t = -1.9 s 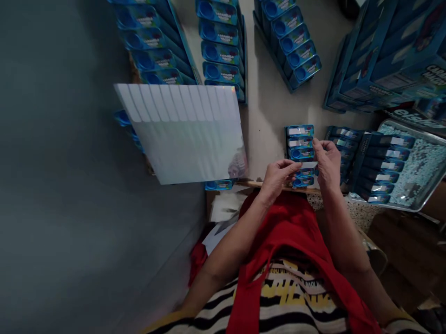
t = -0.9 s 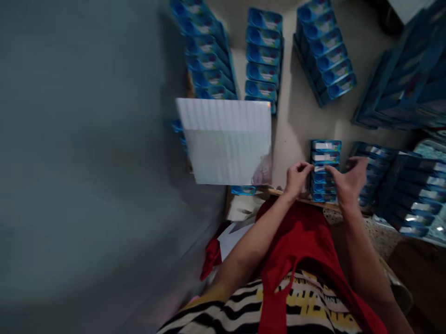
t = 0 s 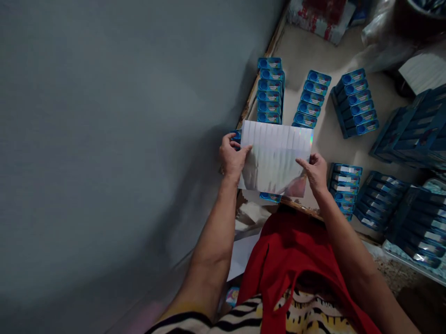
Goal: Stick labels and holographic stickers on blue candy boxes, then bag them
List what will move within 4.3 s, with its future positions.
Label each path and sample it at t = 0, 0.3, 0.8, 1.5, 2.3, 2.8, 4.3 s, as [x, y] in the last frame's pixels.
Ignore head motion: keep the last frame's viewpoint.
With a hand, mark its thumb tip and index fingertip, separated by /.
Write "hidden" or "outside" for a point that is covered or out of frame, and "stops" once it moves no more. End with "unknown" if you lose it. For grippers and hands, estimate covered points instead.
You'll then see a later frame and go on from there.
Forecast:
holographic sticker sheet: [275, 159] [276, 164] [295, 170] [304, 167] [315, 186] [355, 202] [361, 202]
left hand: [250, 146]/[238, 136] [248, 154]/[239, 142] [275, 168]/[271, 158] [286, 152]/[283, 156] [299, 160]/[292, 160] [338, 178]/[329, 178] [335, 178]/[333, 177]
right hand: [297, 157]/[303, 158] [305, 159]/[313, 144] [323, 172]/[326, 158] [317, 166]/[317, 161] [346, 178]/[346, 181] [389, 186]/[388, 182] [333, 187]/[334, 176]

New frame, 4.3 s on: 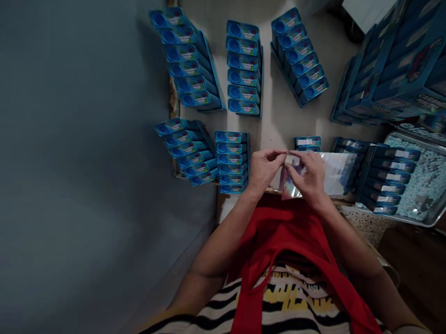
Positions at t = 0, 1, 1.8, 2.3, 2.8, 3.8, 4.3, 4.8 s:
holographic sticker sheet: [321, 173] [236, 125] [242, 126] [242, 126] [242, 126] [257, 127] [246, 119] [248, 125]
small holographic sticker strip: hidden [311, 172] [305, 179] [301, 174] [303, 172] hidden hidden hidden
small holographic sticker strip: hidden hidden hidden hidden hidden hidden [259, 149] [303, 194]
left hand: [288, 154]/[288, 153] [198, 99]/[165, 68] [301, 178]/[294, 180] [295, 172]/[292, 175] [301, 166]/[290, 168] [220, 100]/[229, 108] [220, 109]/[198, 95] [299, 187]/[293, 189]
right hand: [289, 164]/[289, 152] [317, 173]/[319, 161] [311, 179]/[314, 174] [309, 171]/[315, 164] [308, 167]/[322, 166] [224, 117]/[214, 108] [264, 158]/[271, 163] [309, 197]/[311, 201]

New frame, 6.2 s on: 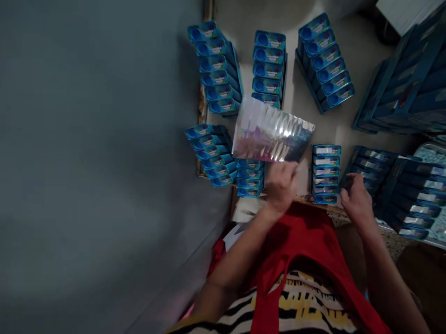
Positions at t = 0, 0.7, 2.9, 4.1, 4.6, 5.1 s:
holographic sticker sheet: [270, 132] [281, 139] [229, 116] stops
tray of six blue candy boxes: [325, 174] [325, 174] [325, 174] [327, 176] [324, 177] [376, 180]
small holographic sticker strip: hidden hidden [324, 216] [337, 210] [342, 202] outside
left hand: [298, 170]/[295, 165] [254, 102]/[256, 113] [315, 196]/[308, 195] [286, 167]/[267, 149] unknown
right hand: [340, 188]/[343, 177] [264, 124]/[261, 106] [325, 193]/[335, 201] [333, 194]/[335, 184] [327, 189]/[325, 180] outside/[414, 223]

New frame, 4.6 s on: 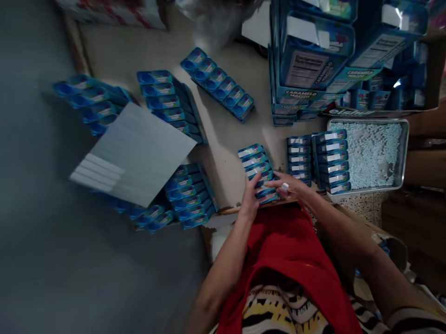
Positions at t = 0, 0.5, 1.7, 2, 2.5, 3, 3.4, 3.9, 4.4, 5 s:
holographic sticker sheet: [134, 156] [134, 156] [134, 156] [134, 156] [134, 156] [134, 156] [134, 156] [134, 156] [142, 153] [143, 154]
tray of six blue candy boxes: [259, 173] [297, 158] hidden hidden hidden hidden hidden hidden hidden hidden
tray of six blue candy boxes: [218, 83] [218, 83] [257, 172] [253, 170] stops
small holographic sticker strip: [284, 188] [365, 225] [261, 184] [240, 175] [233, 153] [236, 153] [237, 153] stops
right hand: [259, 183]/[264, 176] [340, 188]/[329, 179] [262, 176]/[270, 160] [246, 175]/[254, 160] [239, 149]/[246, 140] [243, 147]/[248, 135] [245, 147]/[249, 137] [255, 146]/[263, 135] [89, 152]/[68, 142] [116, 170]/[113, 167]

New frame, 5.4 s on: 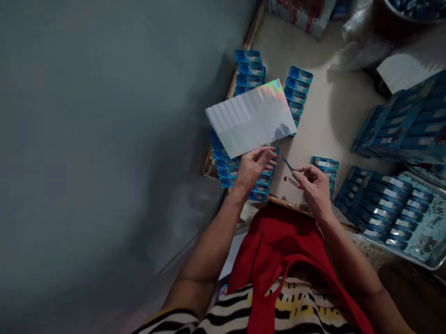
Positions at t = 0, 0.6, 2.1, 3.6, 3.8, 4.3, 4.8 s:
holographic sticker sheet: [252, 118] [252, 118] [252, 118] [256, 122] [254, 121] [260, 131] [264, 131]
small holographic sticker strip: [289, 165] [320, 191] [323, 175] hidden hidden hidden hidden
small holographic sticker strip: hidden [325, 210] [328, 191] hidden hidden hidden hidden
left hand: [275, 149]/[274, 150] [317, 188]/[309, 186] [327, 190]/[319, 189] [233, 101]/[230, 95] [236, 101]/[240, 100] [245, 108]/[247, 111] [255, 104]/[255, 109]
right hand: [292, 171]/[293, 174] [328, 191]/[325, 194] [333, 174]/[338, 179] [308, 155]/[313, 147] [266, 114]/[260, 100] [261, 124]/[252, 113] [266, 116]/[255, 97]

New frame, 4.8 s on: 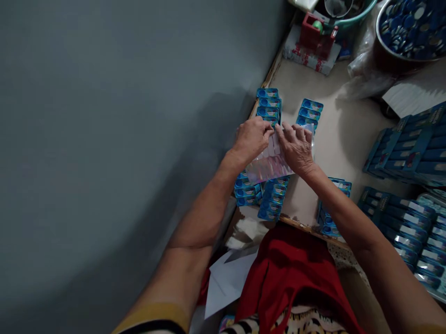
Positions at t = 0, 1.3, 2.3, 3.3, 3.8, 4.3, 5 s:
holographic sticker sheet: [279, 154] [280, 139] [280, 139] [280, 139] [280, 139] [277, 129] [276, 141]
small holographic sticker strip: hidden [320, 216] [328, 210] hidden hidden hidden hidden
small holographic sticker strip: hidden [331, 241] [339, 222] [328, 222] [332, 222] hidden hidden
left hand: [272, 132]/[272, 135] [320, 213]/[312, 212] [324, 206]/[316, 199] [323, 221]/[320, 225] [332, 218]/[321, 221] [272, 110]/[265, 102] [286, 115]/[284, 118]
right hand: [281, 141]/[273, 126] [329, 221]/[328, 224] [333, 207]/[346, 214] [335, 217]/[342, 216] [337, 216]/[346, 223] [329, 195]/[332, 190] [296, 130]/[291, 114]

